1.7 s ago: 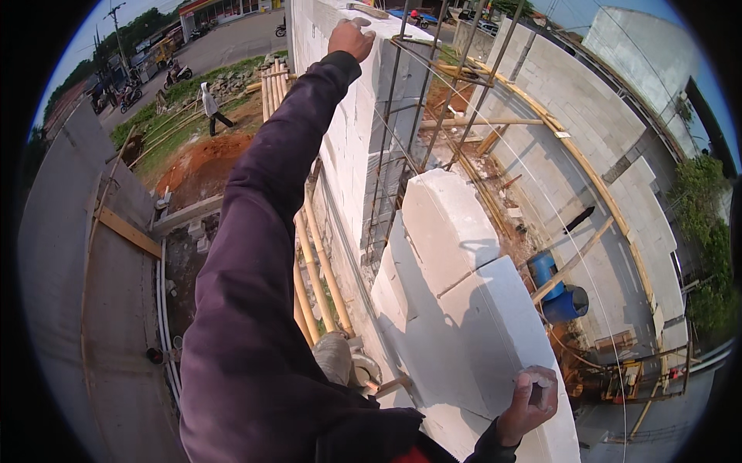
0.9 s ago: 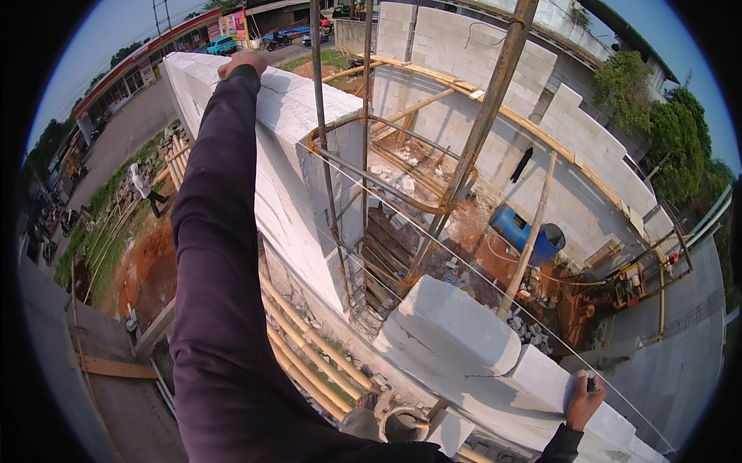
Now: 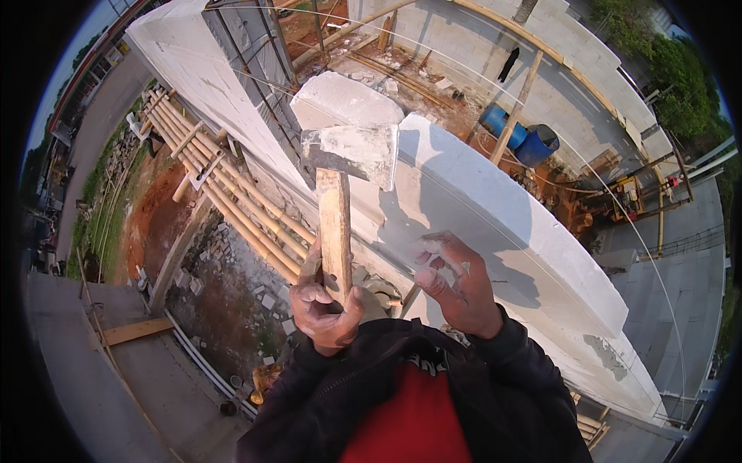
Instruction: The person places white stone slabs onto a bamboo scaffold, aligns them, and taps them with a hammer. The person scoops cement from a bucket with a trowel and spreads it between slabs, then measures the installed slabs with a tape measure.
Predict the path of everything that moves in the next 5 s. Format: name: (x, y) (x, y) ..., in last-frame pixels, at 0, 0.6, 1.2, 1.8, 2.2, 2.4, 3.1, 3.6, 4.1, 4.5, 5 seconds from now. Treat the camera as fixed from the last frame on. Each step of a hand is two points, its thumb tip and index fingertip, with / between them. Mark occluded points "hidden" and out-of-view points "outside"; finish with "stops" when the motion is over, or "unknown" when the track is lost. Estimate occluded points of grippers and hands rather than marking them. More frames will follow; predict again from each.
wooden-handled hatchet hammer: (336, 191) (572, 201) (537, 187) (596, 261) (594, 379) (580, 368) (583, 346) (589, 352) (585, 351) (584, 352) (581, 380)
left hand: (358, 290)/(323, 291) (433, 157)/(431, 107) (420, 142)/(434, 113) (475, 196)/(496, 153) (545, 272)/(590, 246) (541, 263)/(589, 241) (541, 266)/(588, 241) (545, 276)/(585, 251) (544, 278)/(585, 252) (546, 278)/(585, 251) (534, 234)/(550, 197)
right hand: (423, 271)/(422, 252) (568, 236)/(568, 223) (526, 241)/(542, 198) (583, 302)/(600, 270) (585, 381)/(592, 368) (575, 371)/(575, 364) (583, 346)/(581, 338) (593, 348)/(588, 348) (589, 348)/(583, 349) (590, 348)/(583, 348) (579, 384)/(587, 372)

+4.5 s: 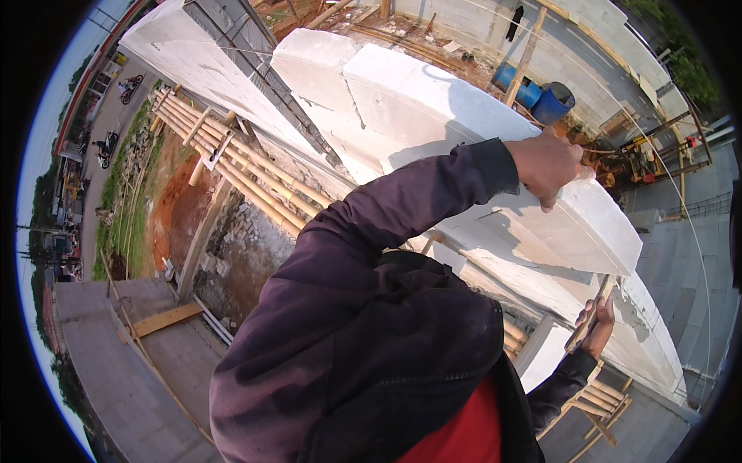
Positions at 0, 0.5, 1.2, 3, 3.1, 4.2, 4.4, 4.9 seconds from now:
wooden-handled hatchet hammer: (599, 301) (596, 333) (458, 84) (488, 70) (486, 61) (424, 174) (415, 193) (418, 208)
left hand: (544, 204)/(587, 175) (520, 151)/(534, 113) (400, 61)/(399, 51) (389, 76)/(409, 58) (388, 72)/(404, 55) (313, 96)/(307, 97) (358, 128)/(349, 132) (355, 118)/(347, 126)
right hand: (607, 298)/(600, 298) (594, 337)/(603, 325) (469, 116)/(477, 88) (503, 84)/(517, 78) (502, 78)/(517, 70) (439, 203)/(438, 159) (428, 220)/(435, 196) (433, 232)/(440, 208)

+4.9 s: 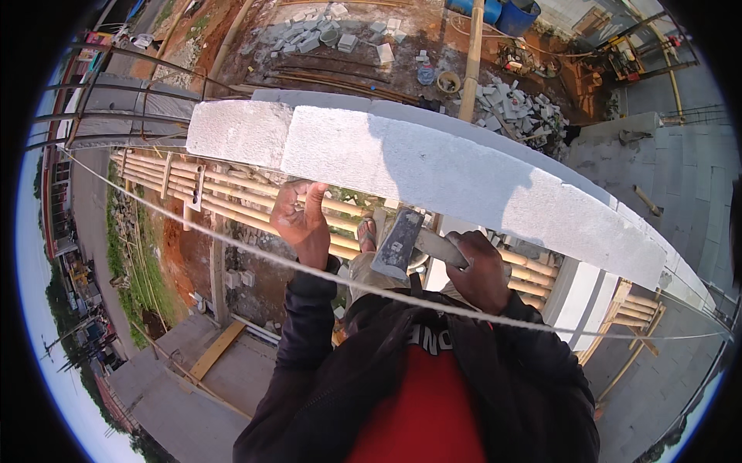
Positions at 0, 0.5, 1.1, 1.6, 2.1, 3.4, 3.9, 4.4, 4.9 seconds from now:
wooden-handled hatchet hammer: (427, 243) (525, 272) (559, 266) (565, 278) (663, 277) (616, 273) (621, 269) (617, 274) (606, 291)
left hand: (321, 182)/(316, 192) (510, 262)/(543, 233) (529, 227)/(588, 187) (526, 224)/(586, 181) (519, 220)/(580, 176) (527, 229)/(576, 177) (518, 236)/(559, 173) (536, 244)/(564, 179) (476, 187)/(380, 185)
right hand: (450, 265)/(450, 237) (535, 294)/(544, 275) (575, 278)/(574, 261) (576, 297)/(579, 274) (651, 304)/(665, 285) (617, 280)/(606, 280) (616, 277)/(607, 262) (612, 275)/(604, 270) (618, 273)/(609, 272)

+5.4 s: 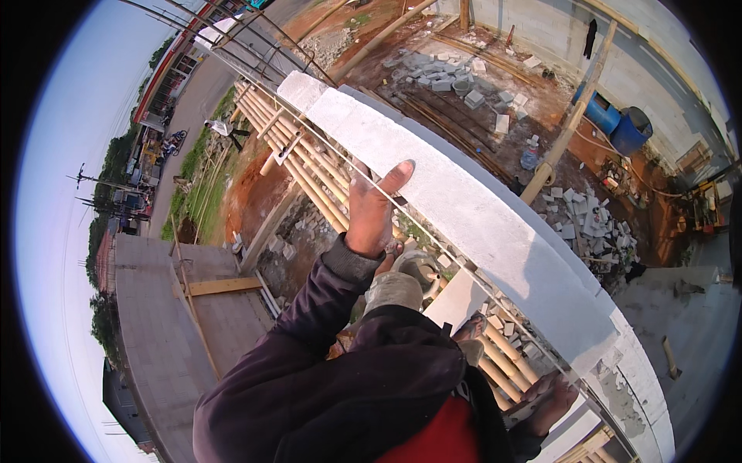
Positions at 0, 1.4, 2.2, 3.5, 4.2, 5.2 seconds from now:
wooden-handled hatchet hammer: (543, 394) (568, 366) (563, 359) (512, 365) (514, 353) (624, 338)
left hand: (408, 167)/(377, 156) (405, 167)/(405, 151) (514, 267)/(508, 245) (480, 265)/(504, 263) (466, 257)/(508, 259) (511, 293)/(525, 274)
right hand: (572, 375)/(561, 375) (558, 365)/(559, 357) (546, 354)/(545, 351) (513, 382)/(527, 358) (521, 374)/(533, 351) (618, 370)/(635, 343)

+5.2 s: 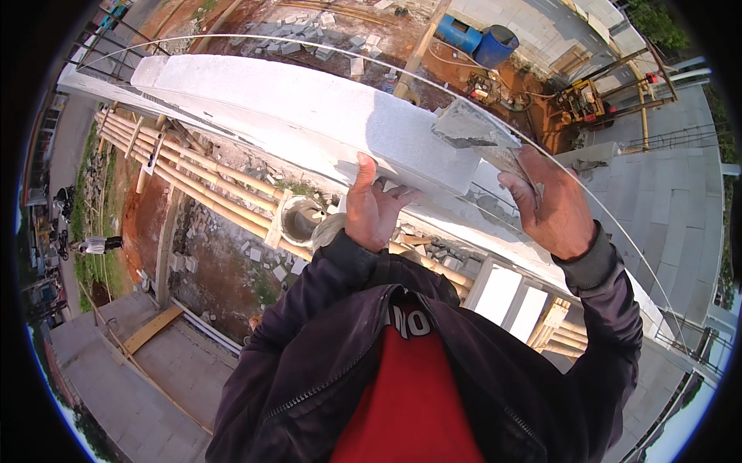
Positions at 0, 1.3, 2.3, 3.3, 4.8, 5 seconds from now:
wooden-handled hatchet hammer: (496, 150) (502, 155) (500, 188) (245, 20) (325, 59) (303, 86)
left hand: (361, 157)/(383, 153) (366, 154)/(341, 153) (364, 167)/(351, 153) (360, 135)/(292, 126) (348, 168)/(322, 158) (381, 270)/(374, 247)
right hand: (508, 182)/(513, 153) (532, 207)/(528, 160) (533, 225)/(521, 170) (296, 38)/(279, 13) (366, 87)/(370, 51) (350, 96)/(359, 56)

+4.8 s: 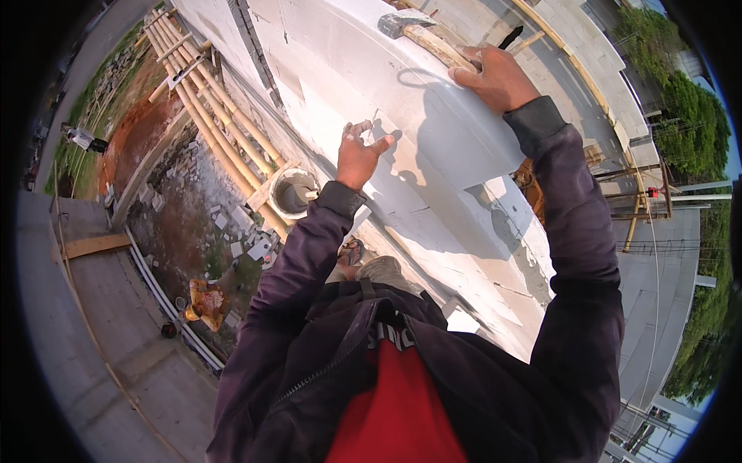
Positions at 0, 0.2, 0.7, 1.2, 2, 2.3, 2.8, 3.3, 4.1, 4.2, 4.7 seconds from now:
wooden-handled hatchet hammer: (427, 41) (421, 42) (441, 53) (460, 65) (460, 65) hidden hidden hidden hidden hidden hidden
white stone slab: hidden hidden (321, 241) (321, 241) (321, 241) (321, 241) (319, 253) (279, 297) (284, 280) stops
left hand: (392, 139)/(366, 125) (405, 226)/(402, 206) (535, 390)/(549, 371) (382, 296)/(382, 276) (322, 307)/(320, 309) (278, 292)/(285, 297) (272, 295)/(281, 293) (255, 339)/(241, 355) (294, 321)/(246, 326) (298, 319)/(253, 321) (299, 318)/(258, 332)
right hand: (452, 74)/(461, 53) (456, 65)/(471, 45) (389, 295)/(384, 291) (444, 306)/(444, 306) (412, 274)/(416, 273) (360, 200)/(372, 191) (352, 195)/(371, 190) (318, 241)/(322, 250) (312, 194)/(315, 193) (312, 190)/(315, 189) (313, 201)/(318, 193)

